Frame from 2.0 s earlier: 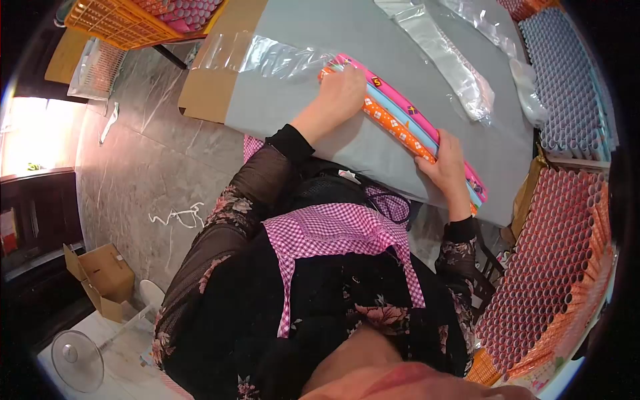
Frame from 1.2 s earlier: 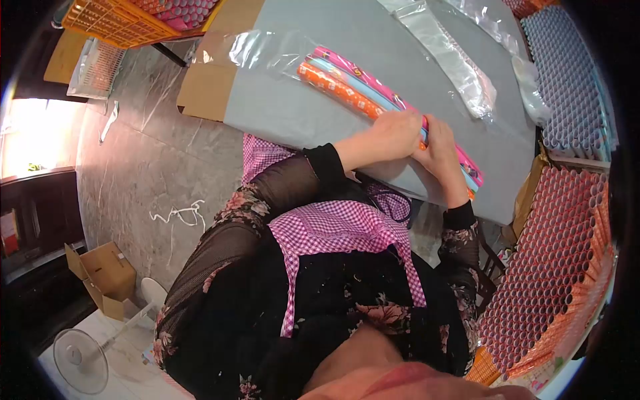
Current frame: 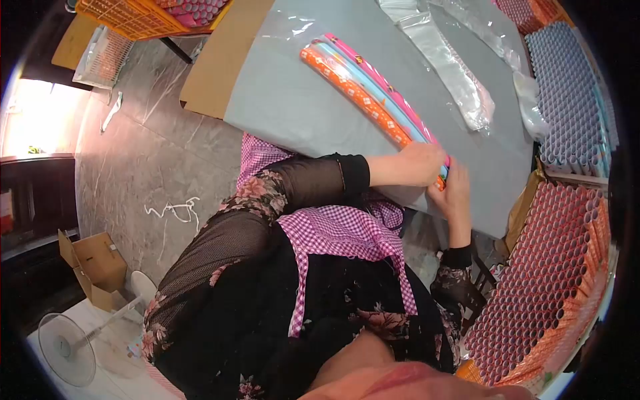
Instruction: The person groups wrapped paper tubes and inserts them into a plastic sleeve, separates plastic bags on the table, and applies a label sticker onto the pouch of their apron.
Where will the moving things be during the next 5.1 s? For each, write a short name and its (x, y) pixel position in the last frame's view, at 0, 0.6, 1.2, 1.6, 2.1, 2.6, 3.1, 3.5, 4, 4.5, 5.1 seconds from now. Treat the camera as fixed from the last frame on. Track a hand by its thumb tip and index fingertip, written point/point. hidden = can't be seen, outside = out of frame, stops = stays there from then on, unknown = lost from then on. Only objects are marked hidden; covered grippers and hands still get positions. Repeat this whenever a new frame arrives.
bundle of orange, blue and pink paper tubes: (386, 101) (373, 83) (380, 94) (368, 85) (355, 77) (346, 75) (348, 82) (350, 86) (340, 81) (335, 87) (335, 76)
clear plastic sleeve: (358, 78) (357, 67) (364, 77) (357, 72) (351, 73) (348, 78) (351, 87) (355, 94) (351, 96) (348, 102) (349, 90)
left hand: (436, 167)/(432, 162) (422, 164)/(417, 160) (417, 160)/(412, 157) (416, 171)/(414, 161) (409, 188)/(408, 178) (411, 196)/(410, 187) (414, 208)/(416, 202) (409, 218)/(410, 212) (404, 226)/(402, 223) (410, 221)/(408, 216) (372, 138)/(388, 110)
right hand: (433, 181)/(451, 155) (420, 159)/(441, 134) (454, 191)/(450, 176) (451, 187)/(442, 170) (448, 178)/(430, 160) (442, 174)/(423, 156) (436, 198)/(429, 182) (437, 199)/(420, 181) (443, 190)/(416, 164) (441, 182)/(414, 159) (420, 163)/(409, 147)

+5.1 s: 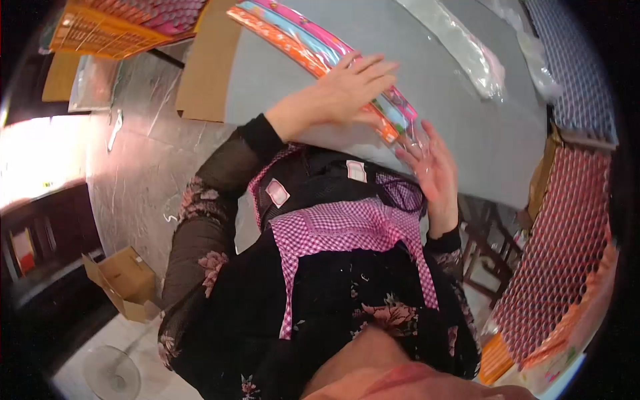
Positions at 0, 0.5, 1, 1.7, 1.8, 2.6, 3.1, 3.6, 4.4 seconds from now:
bundle of orange, blue and pink paper tubes: (330, 58) (325, 55) (324, 57) (333, 61) (333, 60) (329, 59) (325, 50) (317, 49) (320, 53)
clear plastic sleeve: (348, 71) (344, 67) (344, 68) (359, 79) (360, 79) (353, 76) (355, 66) (341, 61) (344, 67)
left hand: (380, 119)/(392, 87) (366, 94)/(374, 58) (370, 91)/(378, 54) (369, 90)/(375, 50) (369, 89)/(375, 50) (369, 89)/(372, 47) stops
right hand: (433, 140)/(420, 122) (437, 132)/(424, 113) (434, 122)/(427, 109) (483, 150)/(480, 138) (487, 161)/(487, 150) (458, 140)/(462, 145) (459, 145)/(453, 143) (444, 138)/(436, 133) (454, 149)/(446, 147)

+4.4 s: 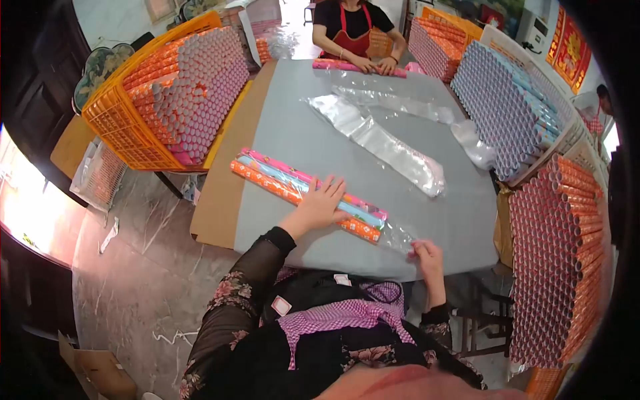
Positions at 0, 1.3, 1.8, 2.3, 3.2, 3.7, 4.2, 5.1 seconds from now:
bundle of orange, blue and pink paper tubes: (308, 195) (309, 201) (306, 206) (304, 209) (305, 208) (313, 212) (310, 213) (327, 216)
clear plastic sleeve: (326, 204) (321, 208) (319, 215) (319, 216) (321, 216) (322, 219) (321, 221) (333, 220)
left hand: (347, 215)/(343, 184) (351, 228)/(347, 195) (359, 235)/(352, 205) (361, 239)/(353, 207) (362, 239)/(353, 206) (363, 242)/(357, 208) (362, 242)/(355, 210) (358, 239)/(352, 205)
right hand: (417, 244)/(411, 245) (403, 238)/(398, 242) (405, 239)/(403, 242) (405, 239)/(407, 246) (408, 237)/(407, 239) (404, 237)/(405, 241) (405, 238)/(401, 238) (396, 234)/(392, 234)

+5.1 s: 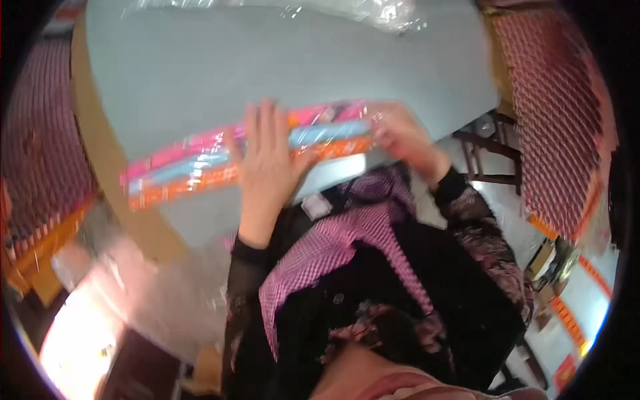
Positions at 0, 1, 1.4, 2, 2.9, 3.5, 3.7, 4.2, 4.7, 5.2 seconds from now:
bundle of orange, blue and pink paper tubes: (250, 148) (248, 151) (245, 151) (246, 148) (245, 154) (249, 152) (245, 153) (238, 153) (236, 154) (246, 149)
clear plastic sleeve: (262, 145) (263, 144) (260, 145) (262, 142) (260, 147) (265, 146) (263, 145) (252, 146) (249, 149) (262, 144)
left hand: (313, 150)/(276, 109) (302, 141)/(271, 108) stops
right hand: (367, 114)/(359, 115) (357, 102)/(366, 118) (359, 106)/(367, 120) (359, 106)/(365, 117) (357, 103)/(362, 118) (358, 106)/(362, 119) (359, 106)/(363, 120) (358, 106)/(360, 116) (359, 107)/(358, 114) (363, 108)/(359, 116)

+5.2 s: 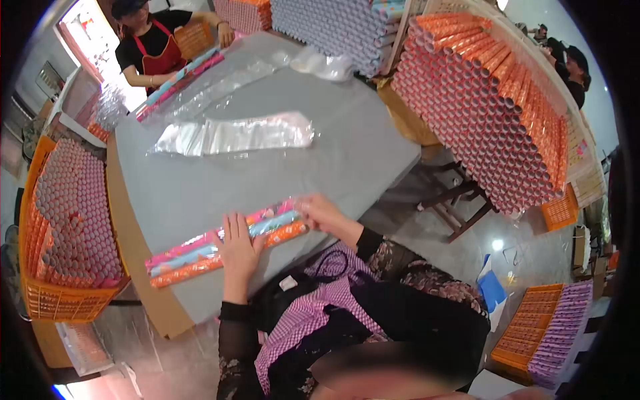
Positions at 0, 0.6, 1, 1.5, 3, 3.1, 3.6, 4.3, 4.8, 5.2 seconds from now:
bundle of orange, blue and pink paper tubes: (227, 243) (229, 242) (228, 244) (218, 259) (226, 253) (223, 252) (214, 255) (214, 255) (216, 254) (223, 252)
clear plastic sleeve: (236, 239) (240, 237) (239, 238) (231, 255) (237, 251) stops
left hand: (261, 236)/(239, 216) (264, 234)/(237, 216) (262, 236)/(236, 217) (268, 247)/(238, 228) (277, 240)/(247, 220) stops
right hand: (295, 204)/(295, 210) (306, 194)/(301, 191) (306, 203)/(301, 203) (305, 210)/(310, 213) (310, 206)/(314, 209) (311, 209)/(315, 212) (308, 211)/(316, 214) (303, 205)/(311, 205) (310, 207)/(318, 209) (303, 209)/(311, 210)

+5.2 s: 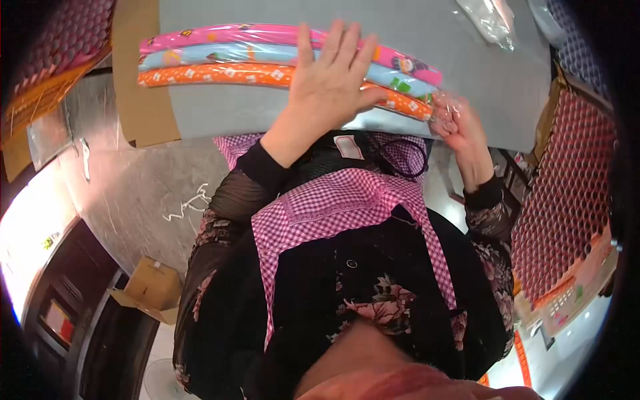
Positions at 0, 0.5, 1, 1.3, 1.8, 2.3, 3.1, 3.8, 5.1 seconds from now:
bundle of orange, blue and pink paper tubes: (290, 57) (294, 56) (299, 56) (301, 57) (300, 54) (268, 48) (260, 41) (257, 41) (268, 38)
clear plastic sleeve: (303, 60) (306, 60) (312, 57) (315, 59) (315, 56) (289, 47) (288, 40) stops
right hand: (435, 91)/(443, 103) (438, 115)/(432, 111) (434, 111)/(429, 103) (434, 110)/(430, 109) (433, 103)/(430, 104) (425, 104)/(420, 108) (424, 104)/(424, 110) (424, 92)/(425, 95) (413, 71)/(412, 78)

